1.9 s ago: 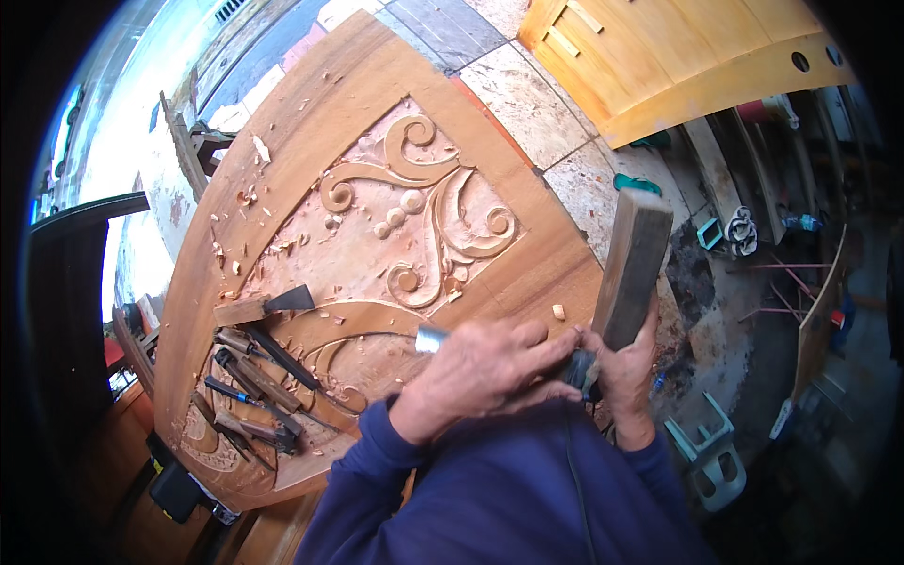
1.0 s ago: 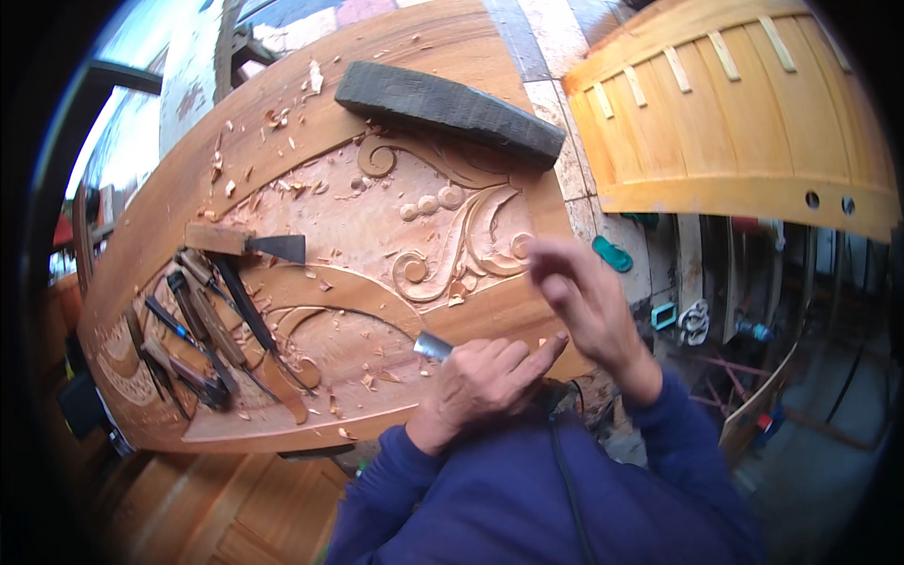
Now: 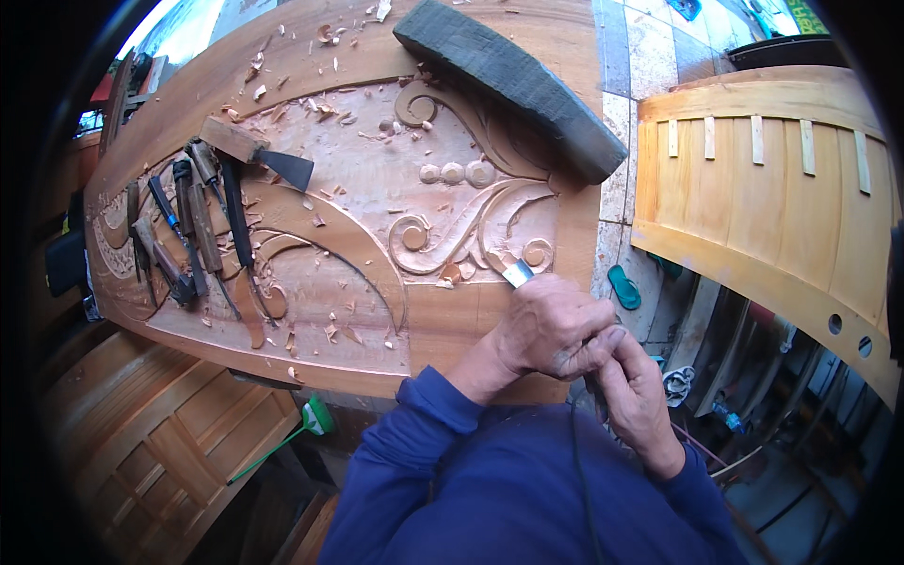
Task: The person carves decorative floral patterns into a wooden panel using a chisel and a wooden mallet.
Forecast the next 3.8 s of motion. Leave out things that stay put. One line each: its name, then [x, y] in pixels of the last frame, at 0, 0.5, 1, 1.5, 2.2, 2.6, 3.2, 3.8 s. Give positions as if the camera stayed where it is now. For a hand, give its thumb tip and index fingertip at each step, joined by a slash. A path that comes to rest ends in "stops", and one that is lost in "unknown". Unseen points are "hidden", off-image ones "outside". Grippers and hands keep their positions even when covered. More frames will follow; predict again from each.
wide chisel with wooden handle and blue-wrapped end: [555, 319] [553, 324] [550, 324] [526, 314] [526, 317] [521, 323] [511, 315] [511, 325]
left hand: [614, 329]/[585, 327] [600, 311]/[577, 319] [594, 307]/[570, 317] [579, 315]/[546, 321] [584, 338]/[545, 335] [577, 330]/[548, 339] [557, 320]/[523, 324] [560, 337]/[526, 340]
right hand: [599, 350]/[585, 345] [635, 374]/[620, 348] [642, 371]/[602, 360] [605, 387]/[577, 372] [557, 362]/[558, 348] [573, 388]/[566, 365] [572, 391]/[539, 370] [585, 440]/[549, 416]

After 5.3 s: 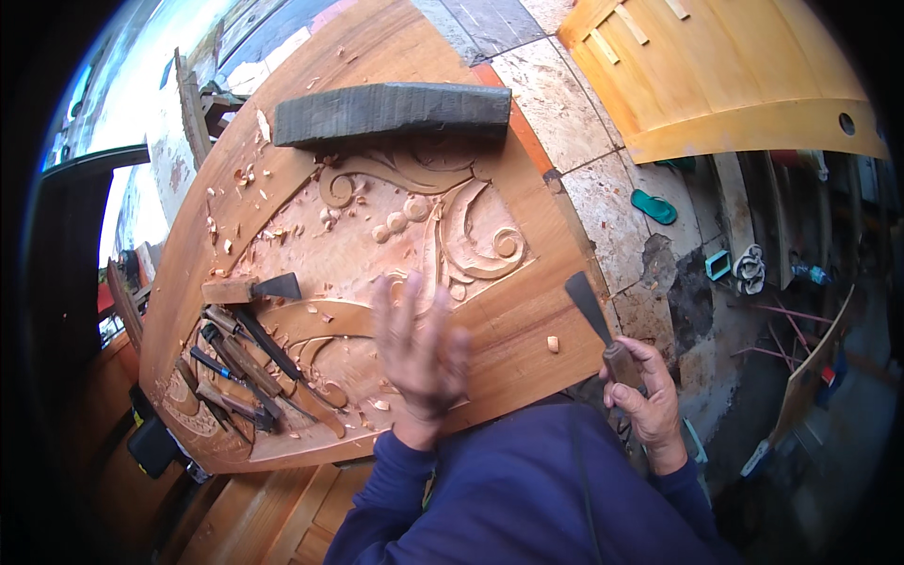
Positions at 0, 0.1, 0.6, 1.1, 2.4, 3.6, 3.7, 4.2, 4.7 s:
dark wooden block mallet: [394, 113] [394, 113] [394, 113] [394, 113] [394, 113] [347, 94] [393, 97] [328, 271] [346, 511]
wide chisel with wooden handle and blue-wrapped end: [607, 343] [594, 351] [596, 284] [585, 257] [583, 266] [406, 342] [408, 323] [414, 308] [420, 310]
left hand: [475, 327]/[465, 294] [565, 376]/[562, 335] [663, 295]/[613, 243] [649, 261]/[589, 200] [617, 253]/[593, 240] [398, 339]/[369, 334] [399, 319]/[372, 315] [418, 295]/[374, 313] [429, 293]/[391, 319]
right hand: [612, 390]/[619, 338] [607, 395]/[608, 343] [635, 308]/[614, 271] [630, 264]/[602, 242] [626, 283]/[604, 262] [417, 123]/[383, 66] [426, 135]/[406, 60] [368, 330]/[235, 270] [307, 502]/[270, 504]

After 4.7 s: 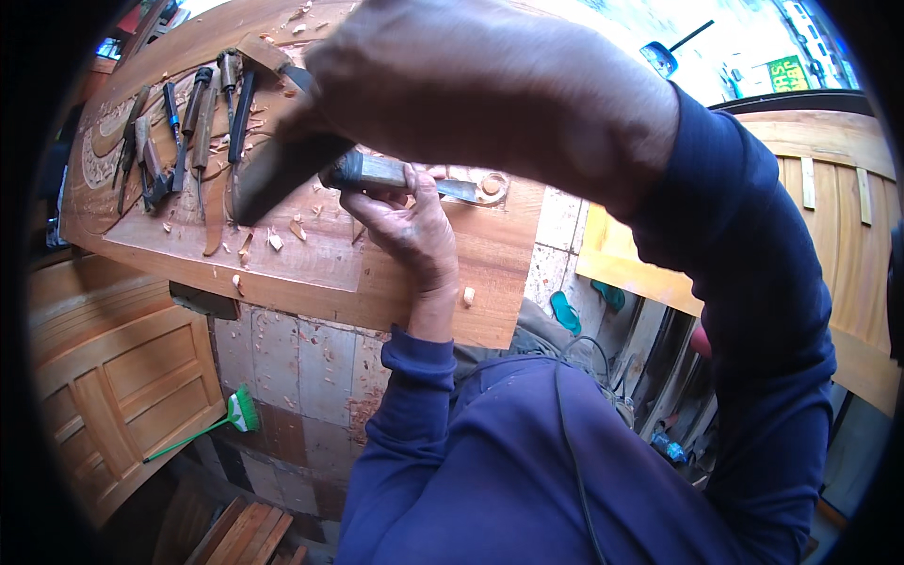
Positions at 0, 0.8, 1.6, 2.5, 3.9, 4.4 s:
dark wooden block mallet: [304, 141] [228, 235] [339, 223] [443, 173] [617, 257] [611, 267]
wide chisel with wooden handle and blue-wrapped end: [401, 178] [404, 198] [422, 212] [559, 301] [399, 200] [406, 167]
left hand: [420, 171]/[373, 166] [410, 190]/[404, 176] [437, 208]/[413, 197] [593, 303]/[571, 272] [353, 171]/[355, 153] [371, 127]/[374, 117]
right hand: [330, 70]/[278, 52] [277, 164]/[263, 175] [399, 139]/[311, 148] [537, 125]/[451, 121] [597, 303]/[624, 264] [588, 311]/[616, 278]

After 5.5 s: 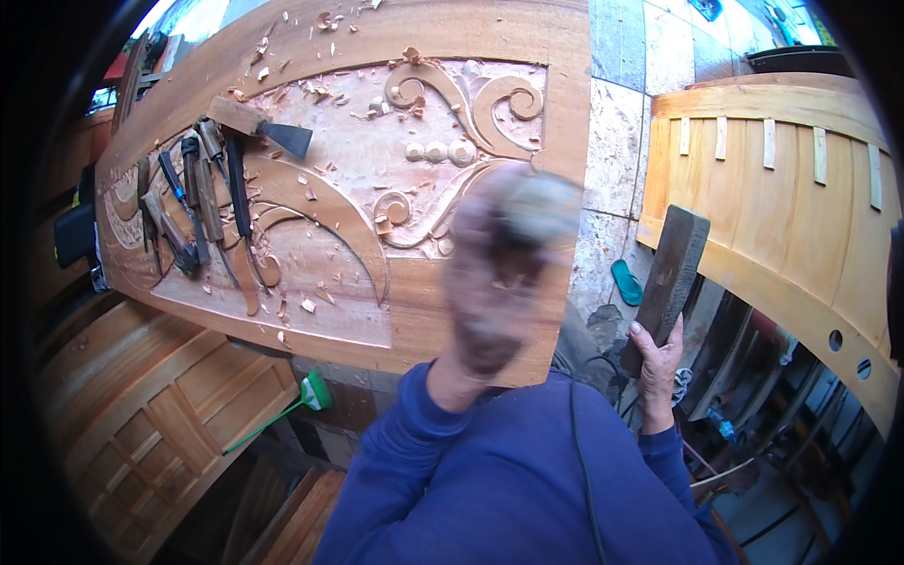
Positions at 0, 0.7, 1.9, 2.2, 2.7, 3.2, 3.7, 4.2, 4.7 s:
dark wooden block mallet: [667, 285] [696, 290] [732, 241] [742, 261] [702, 276] [700, 308] [697, 328] [669, 348] [775, 318]
wide chisel with wooden handle and blue-wrapped end: [516, 247] [592, 214] [598, 239] [598, 246] [589, 258] [589, 269] [581, 322] [399, 198] [447, 144]
left hand: [548, 269]/[516, 197] [663, 212]/[654, 153] [663, 259]/[663, 196] [660, 269]/[662, 209] [653, 291]/[661, 235] [648, 310]/[658, 257] [623, 377]/[663, 345] [399, 188]/[384, 142] [453, 128]/[444, 99]
right hand: [633, 326]/[658, 298] [662, 324]/[682, 301] [668, 291]/[716, 254] [666, 296]/[717, 263] [649, 318]/[706, 292] [638, 332]/[691, 319] [618, 352]/[671, 341] [592, 364]/[652, 353] [635, 317]/[716, 289]

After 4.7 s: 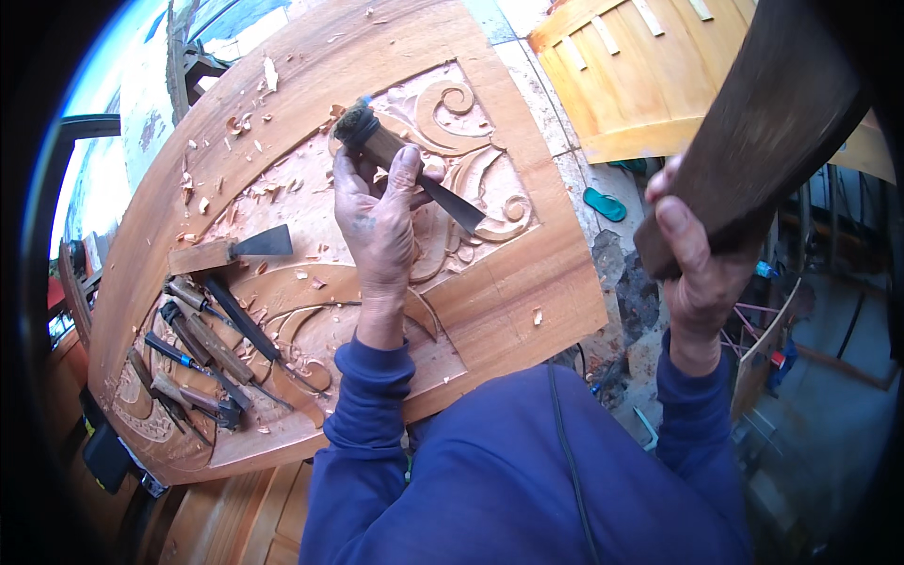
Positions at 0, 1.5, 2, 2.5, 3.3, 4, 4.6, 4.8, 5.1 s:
dark wooden block mallet: [749, 141] [325, 98] [358, 104] [369, 119] [306, 49] [329, 162] [227, 191] [313, 236] [319, 264]
wide chisel with wooden handle and blue-wrapped end: [412, 169] [410, 191] [410, 191] [420, 195] [414, 181] [417, 210] [411, 228] [417, 234] [418, 247]
left hand: [411, 152]/[384, 135] [410, 170]/[391, 168] [412, 171]/[393, 167] [416, 174]/[393, 169] [410, 158]/[391, 147] [420, 194]/[380, 184] [407, 220]/[372, 224] [409, 222]/[381, 228] [409, 235]/[385, 245]
right hand: [654, 207]/[696, 149] [362, 62]/[294, 59] [392, 68]/[321, 60] [409, 65]/[338, 42] [404, 62]/outside [340, 102]/[243, 63] [293, 143]/[212, 172] [281, 171]/[229, 207] [266, 242]/[251, 249]

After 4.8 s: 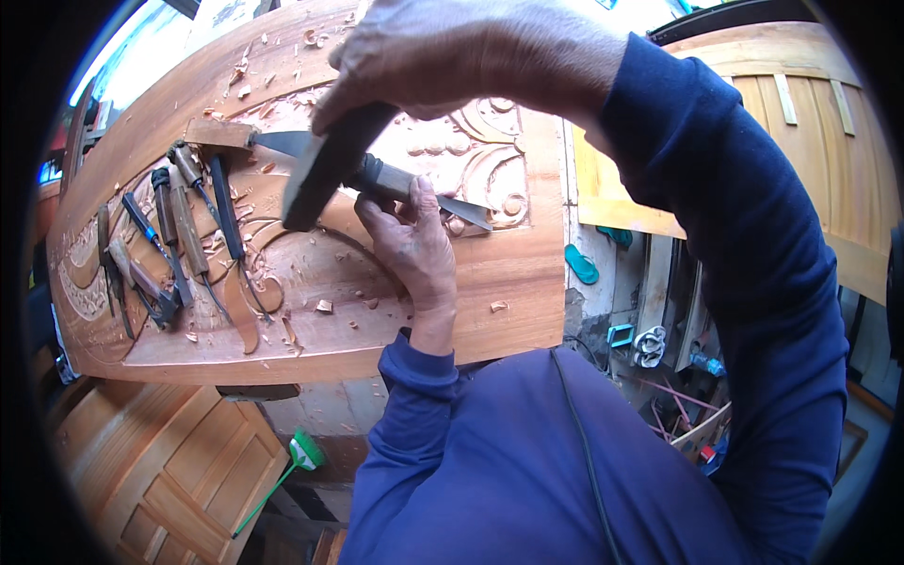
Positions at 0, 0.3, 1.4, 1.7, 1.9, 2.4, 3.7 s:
dark wooden block mallet: [346, 141] [338, 167] [349, 296] [379, 327] [365, 341] [405, 329] [293, 275]
wide chisel with wooden handle and blue-wrapped end: [421, 195] [418, 205] [425, 245] [439, 261] [448, 261] [499, 305] [428, 239]
left hand: [420, 180]/[391, 179] [416, 190]/[389, 194] [426, 245]/[384, 237] [445, 264]/[393, 261] [456, 263]/[410, 260] [513, 302]/[473, 294] [442, 243]/[417, 229]
right hand: [353, 75]/[291, 82] [308, 123]/[288, 126] [379, 252]/[322, 269] [407, 279]/[355, 287] [403, 290]/[357, 291] [411, 255]/[346, 304] [359, 207]/[316, 222]

